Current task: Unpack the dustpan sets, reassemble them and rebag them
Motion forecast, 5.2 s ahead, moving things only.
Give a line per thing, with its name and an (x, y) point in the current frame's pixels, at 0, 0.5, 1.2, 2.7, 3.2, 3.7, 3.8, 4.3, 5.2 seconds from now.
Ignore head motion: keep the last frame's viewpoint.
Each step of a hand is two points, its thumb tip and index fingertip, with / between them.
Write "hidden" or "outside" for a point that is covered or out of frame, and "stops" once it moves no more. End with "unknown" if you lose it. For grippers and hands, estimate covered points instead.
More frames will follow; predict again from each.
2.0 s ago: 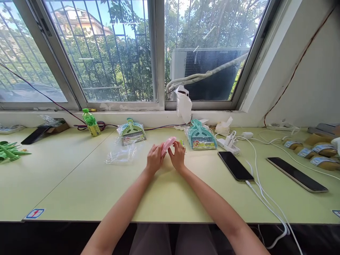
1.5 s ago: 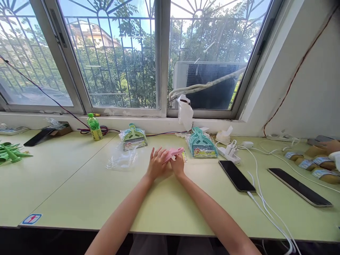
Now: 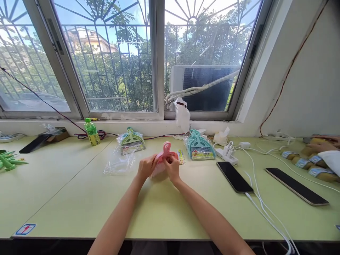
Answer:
pink dustpan: (163, 160) (167, 157) (168, 155) (162, 156) (160, 160) (155, 162) (157, 164) (157, 174) (158, 178)
pink hand brush: (162, 161) (164, 160) (160, 157) (163, 156) (165, 152) (181, 164) (188, 166) (195, 182) (194, 181)
left hand: (158, 159)/(159, 156) (160, 156)/(160, 156) (153, 153)/(156, 156) (156, 158)/(156, 155) (151, 155)/(152, 153) (147, 153)/(147, 157) (150, 156)/(148, 161) (151, 165)/(148, 169) (145, 159)/(144, 168)

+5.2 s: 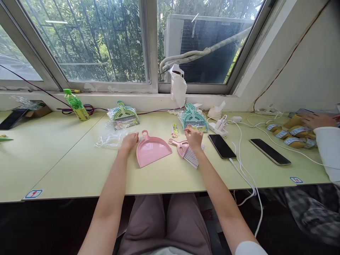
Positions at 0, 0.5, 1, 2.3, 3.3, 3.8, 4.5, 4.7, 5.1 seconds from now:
pink dustpan: (152, 150) (152, 150) (155, 149) (176, 157) (177, 155) (177, 153) (178, 151) stops
pink hand brush: (185, 151) (187, 151) (186, 152) (173, 156) (176, 155) (176, 154) (177, 152) stops
left hand: (139, 133)/(138, 142) (143, 134)/(138, 142) (145, 138)/(142, 143) (159, 142)/(166, 138) (158, 142)/(166, 140) (158, 143)/(165, 140) (159, 141)/(164, 139) stops
right hand: (186, 132)/(184, 131) (185, 139)/(186, 139) (181, 145)/(182, 145) (169, 147)/(171, 145) (170, 147)/(172, 145) (170, 147)/(172, 145) (171, 145)/(173, 143) stops

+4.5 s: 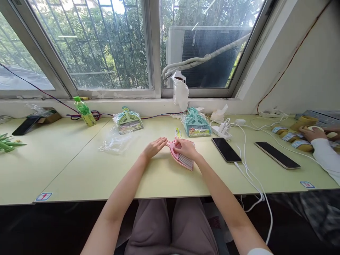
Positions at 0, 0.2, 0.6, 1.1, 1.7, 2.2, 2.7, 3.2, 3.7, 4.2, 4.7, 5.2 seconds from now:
pink dustpan: (182, 154) (181, 154) (181, 154) (180, 154) (179, 152) (178, 141) (154, 131) (155, 130) (156, 130) (157, 131) (168, 135) (167, 134)
pink hand brush: (181, 155) (181, 155) (181, 154) (180, 154) (179, 153) (176, 143) (152, 131) (154, 130) (154, 130) (155, 131) (166, 135) (166, 134)
colorful paper label: (178, 132) (178, 132) (178, 132) (178, 132) (178, 132) (179, 133) (179, 134) (170, 140) (173, 146) (184, 131) (178, 135) (175, 137)
left hand: (163, 145)/(168, 142) (164, 145)/(169, 142) (165, 145)/(170, 143) (165, 144)/(167, 144) (164, 141)/(166, 136) (176, 143)/(176, 137) (150, 134)/(151, 131) (153, 135)/(151, 131) (152, 133)/(149, 130) (154, 133)/(151, 130) (166, 137)/(163, 134) (170, 142)/(164, 134)
right hand: (175, 148)/(176, 146) (175, 147)/(176, 145) (174, 147)/(176, 145) (173, 147)/(174, 144) (173, 146)/(174, 145) (184, 135)/(182, 133) (177, 143)/(176, 139) (175, 147)/(173, 141) (181, 149)/(178, 146) (185, 134)/(185, 137) (174, 139)/(175, 132) (173, 142)/(172, 134)

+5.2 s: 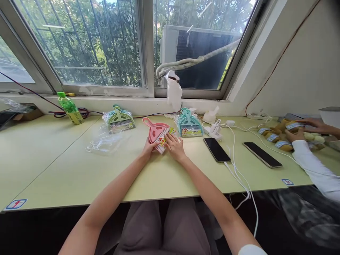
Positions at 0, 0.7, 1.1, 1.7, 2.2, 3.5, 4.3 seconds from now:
pink dustpan: (159, 135) (158, 133) (159, 134) (158, 133) (156, 133) (162, 134) (157, 141)
colorful paper label: (167, 138) (165, 137) (165, 138) (164, 137) (162, 139) (167, 138) (164, 144)
clear plastic bag: (106, 143) (106, 143) (106, 143) (106, 143) (106, 143) (106, 143) (126, 146)
left hand: (161, 143)/(156, 134) (162, 143)/(156, 131) (161, 142)/(155, 132) (160, 145)/(154, 130) (159, 141)/(154, 132) (157, 140)/(151, 128) (134, 135)/(136, 135)
right hand: (164, 143)/(164, 135) (162, 144)/(163, 135) (166, 144)/(163, 134) (162, 145)/(161, 134) (159, 147)/(159, 135) (167, 141)/(169, 139) (162, 145)/(163, 142)

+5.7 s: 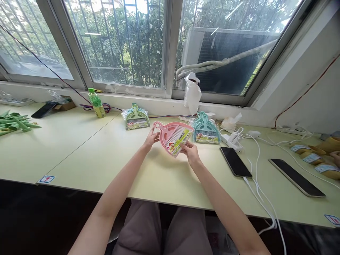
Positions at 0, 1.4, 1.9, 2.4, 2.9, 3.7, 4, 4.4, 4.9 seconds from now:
pink dustpan: (174, 137) (170, 141) (176, 136) (177, 134) (181, 132) stops
pink hand brush: (172, 136) (168, 139) (174, 135) (176, 134) stops
clear plastic bag: (158, 130) (157, 127) (163, 128) (172, 131) (177, 132) (178, 133) stops
left hand: (159, 131)/(157, 126) (155, 131)/(155, 130) (168, 139)/(171, 135) (174, 144)/(179, 145) (182, 148)/(182, 142) (179, 147)/(179, 141) stops

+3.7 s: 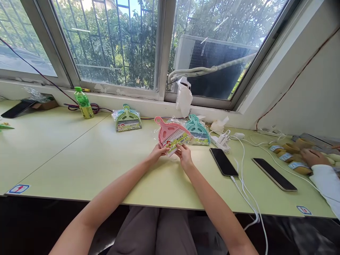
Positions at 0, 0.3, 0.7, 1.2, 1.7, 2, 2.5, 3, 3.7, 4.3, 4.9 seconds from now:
pink dustpan: (173, 135) (173, 136) (173, 136) (173, 136) (165, 133) (160, 135) (160, 138) (165, 141) (169, 142) stops
pink hand brush: (171, 135) (172, 135) (172, 136) (171, 136) (164, 132) (159, 134) (160, 138) (164, 140) (169, 142) stops
colorful paper label: (176, 143) (177, 144) (176, 143) (175, 143) (167, 140) (162, 142) (160, 145) (166, 147) (170, 146) (169, 149) (170, 151)
clear plastic bag: (171, 135) (172, 136) (172, 137) (172, 137) (165, 134) (160, 136) (160, 139) (165, 141) (169, 143) stops
left hand: (172, 149)/(172, 143) (172, 149)/(171, 143) (172, 149)/(171, 140) (171, 150)/(171, 142) (161, 144)/(162, 138) (153, 142)/(155, 140) (153, 143)/(157, 142) (158, 149)/(161, 146) (164, 145)/(165, 143) (166, 152)/(168, 139) (165, 153)/(167, 139)
right hand: (177, 144)/(177, 142) (177, 145)/(177, 143) (176, 145)/(177, 144) (176, 146)/(177, 144) (182, 143)/(179, 142) (179, 148)/(177, 136) (176, 146)/(175, 143) (180, 141)/(177, 142) (184, 139)/(182, 138) (181, 140)/(180, 140) (179, 144)/(185, 137)

